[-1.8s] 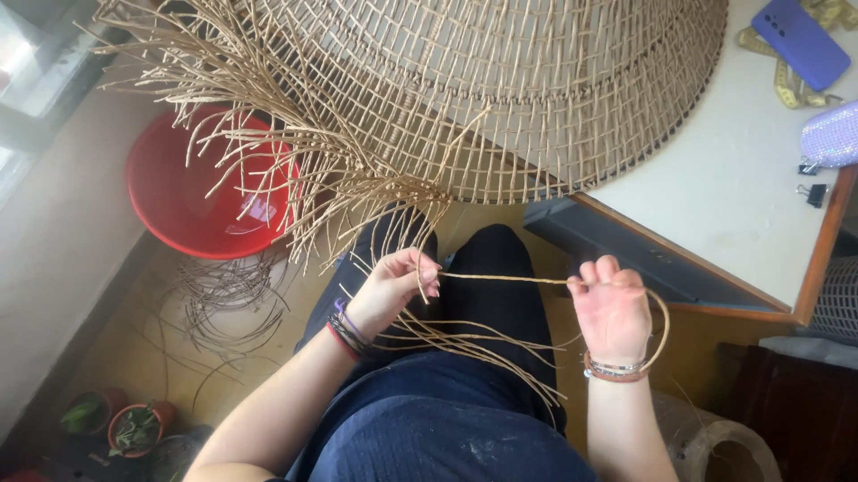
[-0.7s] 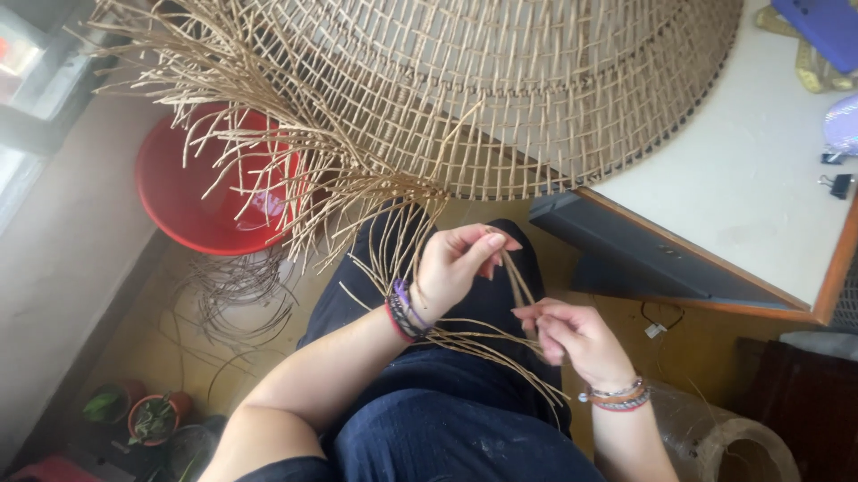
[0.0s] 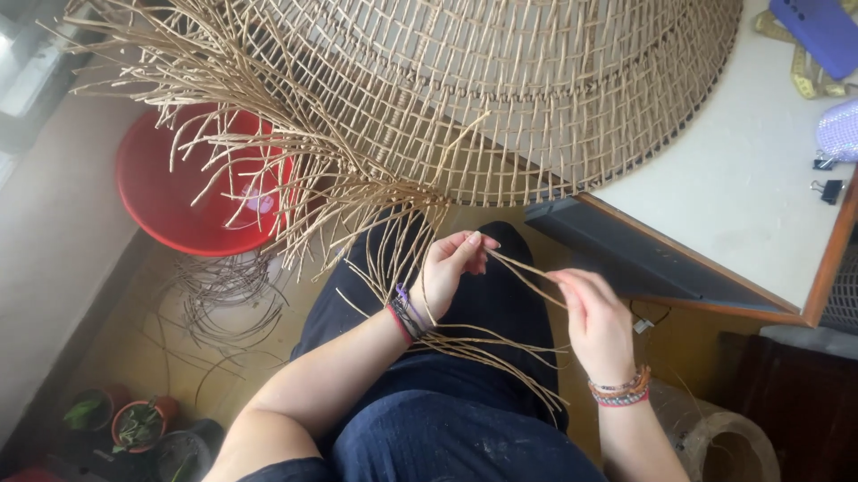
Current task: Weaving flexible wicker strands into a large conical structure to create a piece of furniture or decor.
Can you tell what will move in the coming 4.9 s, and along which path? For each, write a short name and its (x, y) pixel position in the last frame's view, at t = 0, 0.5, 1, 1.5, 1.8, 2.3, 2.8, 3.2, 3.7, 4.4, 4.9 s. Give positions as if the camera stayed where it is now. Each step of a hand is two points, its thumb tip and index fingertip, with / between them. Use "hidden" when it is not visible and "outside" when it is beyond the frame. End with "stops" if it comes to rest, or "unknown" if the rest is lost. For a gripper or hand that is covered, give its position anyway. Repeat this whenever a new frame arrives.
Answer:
thin wicker strand: (526, 273) (512, 229) (467, 207) (480, 240) (466, 239) (475, 233) (470, 233) (462, 221) (471, 236) (440, 232) (459, 219)
left hand: (478, 234)/(494, 243) (464, 217)/(457, 212) (478, 210)/(459, 191) (467, 249)/(473, 254) (467, 296)/(462, 296) (476, 218)/(452, 183) (452, 213)/(467, 233) (432, 164)/(451, 190) (455, 260)/(468, 252) (435, 250)/(440, 278) (461, 241)/(456, 253)
right hand: (564, 285)/(552, 281) (533, 244)/(536, 239) (466, 206)/(464, 195) (473, 268)/(477, 250) (479, 276)/(458, 258) (485, 243)/(482, 234) (482, 235)/(484, 241) (468, 236)/(479, 248) (481, 273)/(470, 287) (468, 204)/(459, 170) (492, 212)/(465, 238)

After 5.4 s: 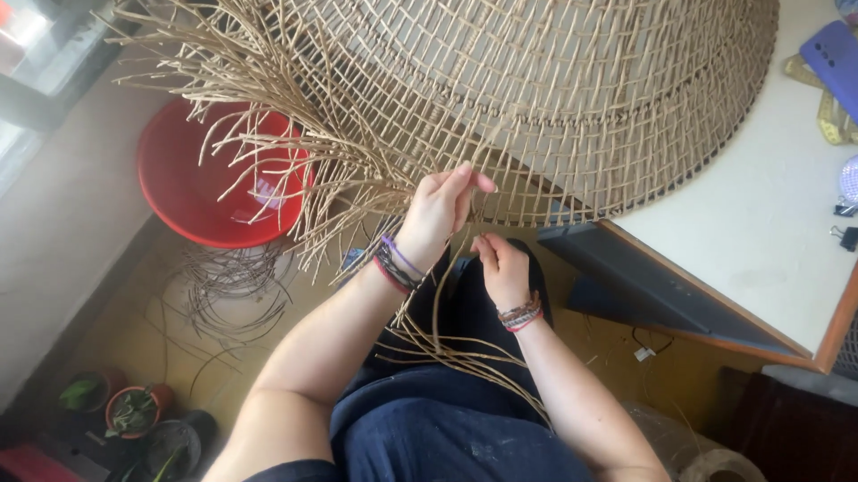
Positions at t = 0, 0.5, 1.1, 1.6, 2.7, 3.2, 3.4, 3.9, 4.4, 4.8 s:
thin wicker strand: (476, 225) (476, 252) (468, 252) (451, 264) hidden hidden hidden hidden hidden hidden
thin wicker strand: hidden hidden hidden hidden (530, 308) (508, 321) (543, 352) (535, 299) (515, 278) (549, 270)
left hand: (461, 168)/(491, 185) (463, 262)/(488, 273) (468, 283)/(454, 295) (429, 237)/(417, 244) (463, 323)/(478, 300) (384, 216)/(401, 247) (453, 245)/(483, 263) (530, 268)/(563, 284) (496, 221)/(510, 242) (477, 239)/(502, 233)
right hand: (479, 238)/(475, 252) (470, 315)/(472, 317) (481, 215)/(468, 180) (519, 241)/(519, 231) (575, 328)/(572, 323) (587, 376)/(578, 379) (604, 301)/(577, 326) (544, 309)/(520, 332) (521, 311)/(512, 317) (584, 305)/(568, 300)

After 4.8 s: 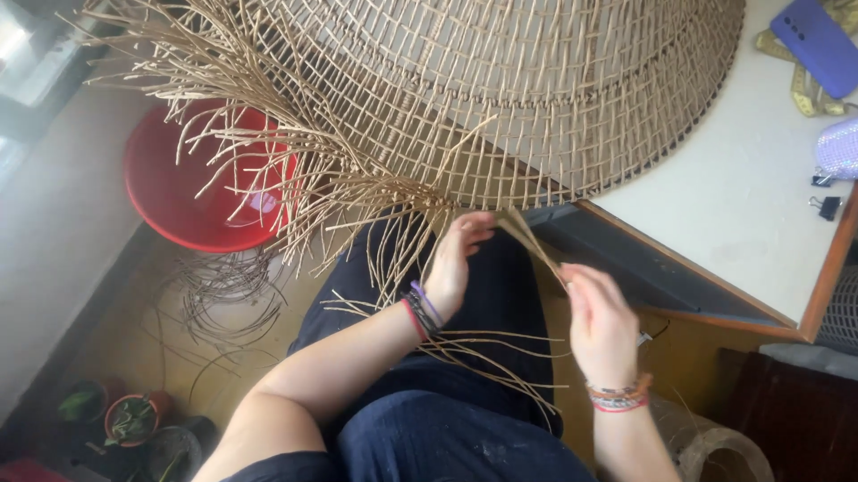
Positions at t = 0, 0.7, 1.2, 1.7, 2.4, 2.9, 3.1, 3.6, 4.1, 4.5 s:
thin wicker strand: (539, 250) (509, 221) (486, 243) (501, 219) (483, 225) (476, 229) (476, 227) (457, 229) (462, 253) (480, 227)
left hand: (466, 224)/(491, 218) (495, 226)/(474, 192) (477, 277)/(485, 292) (497, 196)/(482, 202) (450, 180)/(465, 200) (433, 153)/(452, 173) (445, 166)/(465, 194) (444, 232)/(455, 256) (456, 284)/(452, 311) (437, 249)/(462, 254)
right hand: (575, 282)/(559, 278) (521, 231)/(520, 213) (495, 262)/(485, 264) (492, 232)/(505, 213) (488, 236)/(491, 250) (480, 241)/(485, 257) (484, 244)/(485, 250) (477, 272)/(474, 267) (485, 208)/(490, 167) (485, 233)/(472, 239)

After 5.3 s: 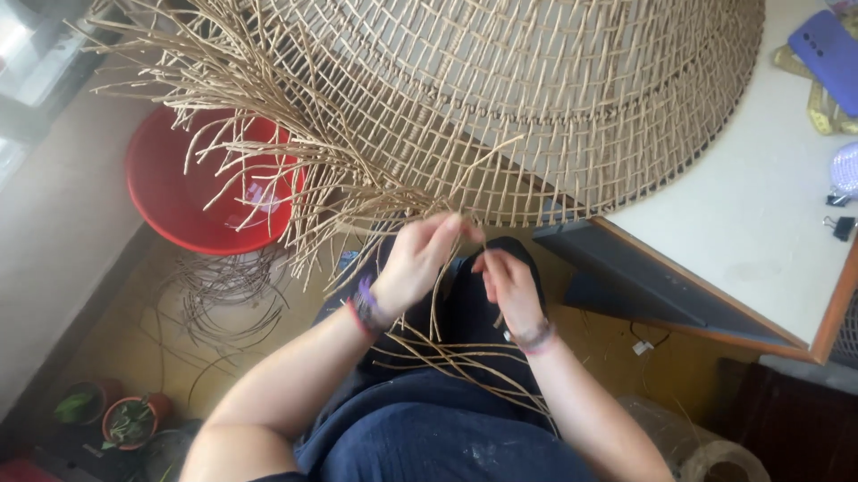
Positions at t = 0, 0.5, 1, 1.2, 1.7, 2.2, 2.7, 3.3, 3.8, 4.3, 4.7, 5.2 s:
large woven wicker cone: (515, 107) (515, 107) (515, 107) (515, 107) (515, 107) (515, 107) (509, 103) (497, 99) (486, 96) (494, 103) stops
thin wicker strand: (484, 245) (460, 249) (460, 277) (460, 277) hidden hidden hidden hidden hidden hidden hidden hidden
thin wicker strand: hidden hidden hidden hidden (490, 325) (525, 308) (567, 260) (592, 249) (536, 246) (533, 242) (496, 299) (548, 301)
left hand: (460, 218)/(481, 235) (448, 261)/(452, 288) (419, 226)/(424, 255) (413, 258)/(448, 243) (490, 318)/(489, 290) (460, 315)/(464, 296) (476, 217)/(474, 213) (444, 218)/(449, 216) (392, 193)/(392, 191) (444, 270)/(447, 222) (374, 209)/(394, 230) (465, 232)/(490, 228)
right hand: (492, 253)/(477, 270) (492, 202)/(488, 171) (494, 189)/(503, 149) (529, 245)/(527, 238) (498, 326)/(495, 322) (577, 314)/(578, 299) (592, 217)/(564, 208) (569, 227)/(543, 213) (510, 225)/(486, 204) (551, 249)/(523, 246) (553, 322)/(538, 341) (629, 257)/(603, 244)

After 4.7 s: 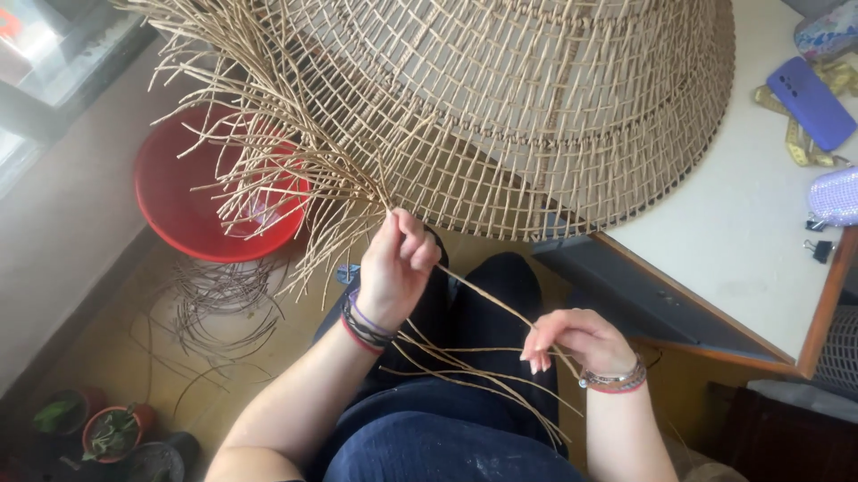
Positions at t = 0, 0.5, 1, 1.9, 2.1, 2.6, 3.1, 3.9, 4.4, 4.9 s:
thin wicker strand: (499, 304) (549, 308) (529, 291) (490, 286) (487, 283) (468, 243) (418, 220) (430, 235) (424, 232) (420, 231)
left hand: (385, 211)/(402, 233) (472, 238)/(496, 235) (535, 260)/(563, 250) (467, 226)/(488, 244) (448, 231)/(473, 248) (414, 251)/(400, 207) (425, 229)/(426, 219) (425, 218)/(413, 225) (419, 263)/(401, 278) (380, 148)/(382, 182)
right hand: (554, 329)/(539, 347) (630, 269)/(604, 255) (530, 303)/(517, 306) (492, 309)/(486, 321) (504, 312)/(497, 324) (494, 262)/(484, 242) (416, 220)/(413, 208) (427, 248)/(440, 224) (434, 241)/(423, 243) (429, 244)/(435, 261)

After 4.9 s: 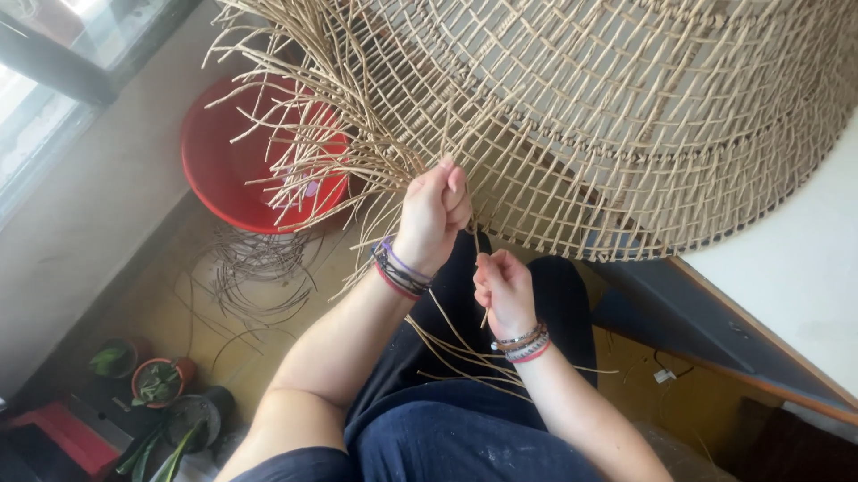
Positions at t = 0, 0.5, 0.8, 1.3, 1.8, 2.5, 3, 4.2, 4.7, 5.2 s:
thin wicker strand: (477, 241) (469, 249) (439, 248) (429, 249) hidden hidden hidden hidden hidden hidden
thin wicker strand: hidden hidden hidden hidden (458, 324) (523, 352) (547, 357) (490, 313) (561, 291) (501, 255)
left hand: (446, 155)/(447, 191) (436, 188)/(454, 225) (432, 255)/(447, 264) (397, 231)/(398, 270) (401, 272)/(440, 244) (419, 352)/(415, 344) (428, 364)/(468, 341) (482, 306)/(498, 321) (467, 258)/(461, 227) (478, 256)/(466, 219)
right hand: (481, 252)/(486, 269) (474, 277)/(472, 278) (460, 304)/(460, 312) (477, 226)/(464, 190) (462, 332)/(465, 328) (561, 344)/(565, 342) (645, 324)/(649, 330) (507, 347)/(497, 362) (579, 326)/(568, 295) (521, 268)/(511, 257)

